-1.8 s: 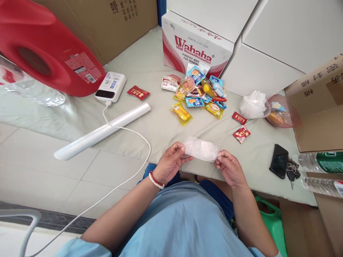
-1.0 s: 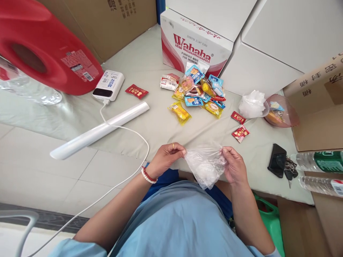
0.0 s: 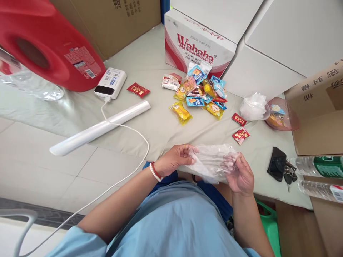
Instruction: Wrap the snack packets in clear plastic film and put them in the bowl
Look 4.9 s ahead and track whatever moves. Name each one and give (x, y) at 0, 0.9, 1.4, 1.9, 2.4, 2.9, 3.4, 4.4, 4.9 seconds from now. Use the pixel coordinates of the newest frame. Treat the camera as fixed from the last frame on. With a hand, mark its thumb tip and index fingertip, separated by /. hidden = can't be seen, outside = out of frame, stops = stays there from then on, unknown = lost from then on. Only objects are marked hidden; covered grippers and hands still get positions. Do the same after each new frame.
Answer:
clear plastic film sheet: (212, 161) (203, 156) (202, 150) (193, 153) (181, 151) (193, 165) (206, 160) (196, 159) (196, 159)
left hand: (198, 163)/(198, 153) (179, 149)/(179, 138) (182, 151)/(175, 147) (172, 141)/(174, 142) (166, 139)/(162, 142) (159, 155)/(159, 148) (185, 131)/(184, 137) (191, 151)/(191, 137) (191, 151)/(191, 137)
right hand: (237, 158)/(235, 162) (242, 147)/(241, 150) (226, 135)/(226, 132) (181, 142)/(178, 144) (204, 153)/(199, 151) (237, 165)/(230, 160) (226, 142)/(224, 145) (221, 116)/(219, 115) (214, 115)/(217, 108)

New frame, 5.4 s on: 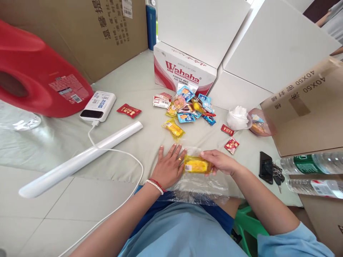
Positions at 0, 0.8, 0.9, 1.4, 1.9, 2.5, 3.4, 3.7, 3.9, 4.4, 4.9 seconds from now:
clear plastic film sheet: (201, 178) (201, 178) (201, 178) (201, 178) (201, 178) (201, 178) (201, 178) (201, 178) (201, 178) (201, 178) (203, 161)
yellow snack packet: (197, 166) (202, 166) (199, 168) (191, 170) stops
blue cracker packet: (186, 118) (186, 118) (186, 118) (186, 117) (208, 166) (198, 169) (195, 164) (196, 165) (195, 165) (203, 163) (203, 163)
left hand: (185, 163)/(188, 151) (185, 161)/(188, 151) (183, 161)/(186, 150) (176, 162)/(178, 150) (176, 162)/(178, 150) (176, 162)/(178, 150) (175, 161)/(176, 150) (174, 160)/(175, 149) (171, 163)/(173, 150) (152, 195)/(170, 183) (170, 160)/(168, 160)
right hand: (202, 154)/(203, 162) (203, 173)/(199, 161) (200, 175)/(196, 163) (192, 124)/(190, 117) (210, 156)/(206, 156) (201, 177)/(195, 161) (196, 172)/(191, 158) (198, 172)/(193, 158) (197, 173)/(192, 158) (210, 209)/(204, 191) (225, 172)/(222, 172)

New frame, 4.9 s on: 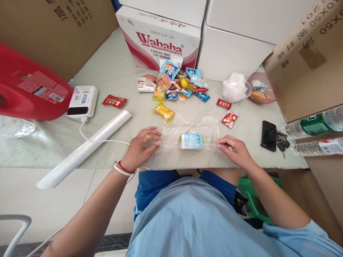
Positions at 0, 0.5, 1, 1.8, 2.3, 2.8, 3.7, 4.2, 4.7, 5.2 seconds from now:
yellow snack packet: (191, 143) (191, 143) (191, 143) (192, 144) (191, 144) (190, 144) (190, 144) (192, 148) (187, 143) (183, 139)
blue cracker packet: (191, 141) (191, 141) (193, 135) (191, 135) (190, 136) (190, 138) (191, 134) (191, 140) (190, 144) (192, 141)
left hand: (160, 142)/(160, 142) (154, 135)/(154, 131) (189, 155)/(195, 147) (188, 155)/(193, 145) (189, 155)/(193, 144) (187, 157)/(194, 148) (183, 152)/(184, 143) (183, 136)/(182, 137) (182, 133)/(181, 134) (190, 148)/(197, 143)
right hand: (219, 146)/(217, 146) (214, 137)/(213, 137) (194, 130)/(192, 131) (196, 133)/(196, 134) (192, 134)/(194, 134) (189, 133)/(195, 135) (196, 130)/(200, 129) (192, 136)/(196, 133) (189, 131)/(192, 135) (191, 136)/(192, 135)

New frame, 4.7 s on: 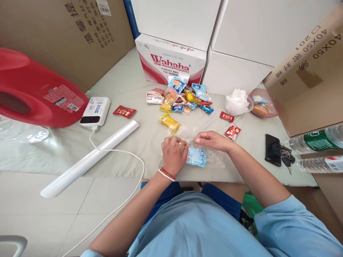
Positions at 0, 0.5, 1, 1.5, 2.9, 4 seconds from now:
clear plastic film sheet: (199, 151) (193, 151) (195, 148) (193, 153) (199, 152) (189, 152)
yellow snack packet: (192, 154) (187, 150) hidden hidden hidden (185, 153)
blue cracker packet: (196, 156) (197, 155) (197, 154) (193, 153) (195, 150) (190, 152)
left hand: (186, 144)/(186, 145) (194, 159)/(201, 154) (193, 158)/(196, 150) (193, 156)/(192, 156) (191, 157)/(200, 160) (183, 157)/(185, 153)
right hand: (194, 142)/(196, 146) (195, 147)/(196, 146) (194, 133)/(195, 134) (198, 157)/(188, 152) (195, 178)/(187, 169) (194, 147)/(195, 151)

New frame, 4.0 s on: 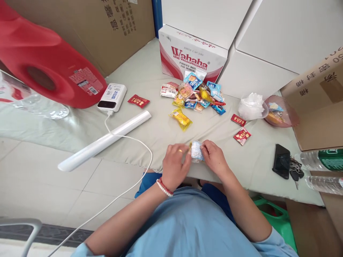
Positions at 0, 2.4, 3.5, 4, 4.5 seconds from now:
clear plastic film sheet: (196, 151) (286, 120) stops
yellow snack packet: (192, 151) (287, 122) stops
blue cracker packet: (197, 151) (285, 118) stops
clear plastic film sheet: hidden hidden (195, 153) (197, 161) (192, 168)
right hand: (202, 147)/(202, 150) (299, 105)/(293, 104) (203, 153)/(204, 153) (210, 160)/(209, 156) (197, 168)/(198, 165)

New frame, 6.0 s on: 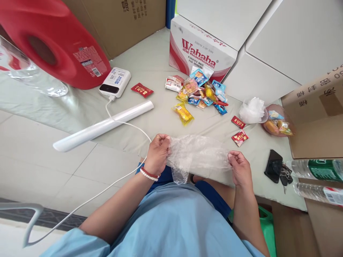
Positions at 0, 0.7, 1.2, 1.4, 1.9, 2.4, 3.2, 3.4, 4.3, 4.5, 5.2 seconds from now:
clear plastic film sheet: (196, 155) (188, 167) (194, 148) (197, 145) (198, 148) stops
light blue snack packet: (220, 92) (220, 92) (220, 92) (220, 92) (220, 92) (220, 92) (216, 130) (195, 143) stops
blue cracker packet: hidden hidden hidden hidden hidden hidden (223, 99) (223, 99) (217, 106) (215, 133) (196, 144)
left hand: (173, 137)/(168, 140) (180, 143)/(170, 142) (185, 146)/(191, 149) (177, 154)/(182, 156) (183, 146)/(185, 135) (179, 148)/(181, 133) stops
right hand: (230, 154)/(231, 154) (226, 156)/(226, 157) (215, 136)/(216, 135) (222, 134)/(224, 130) (206, 160)/(204, 146) (230, 124)/(228, 121) (218, 136)/(216, 125) (198, 154)/(198, 139) (223, 109)/(220, 111) (224, 137)/(222, 139) (198, 150)/(198, 138)

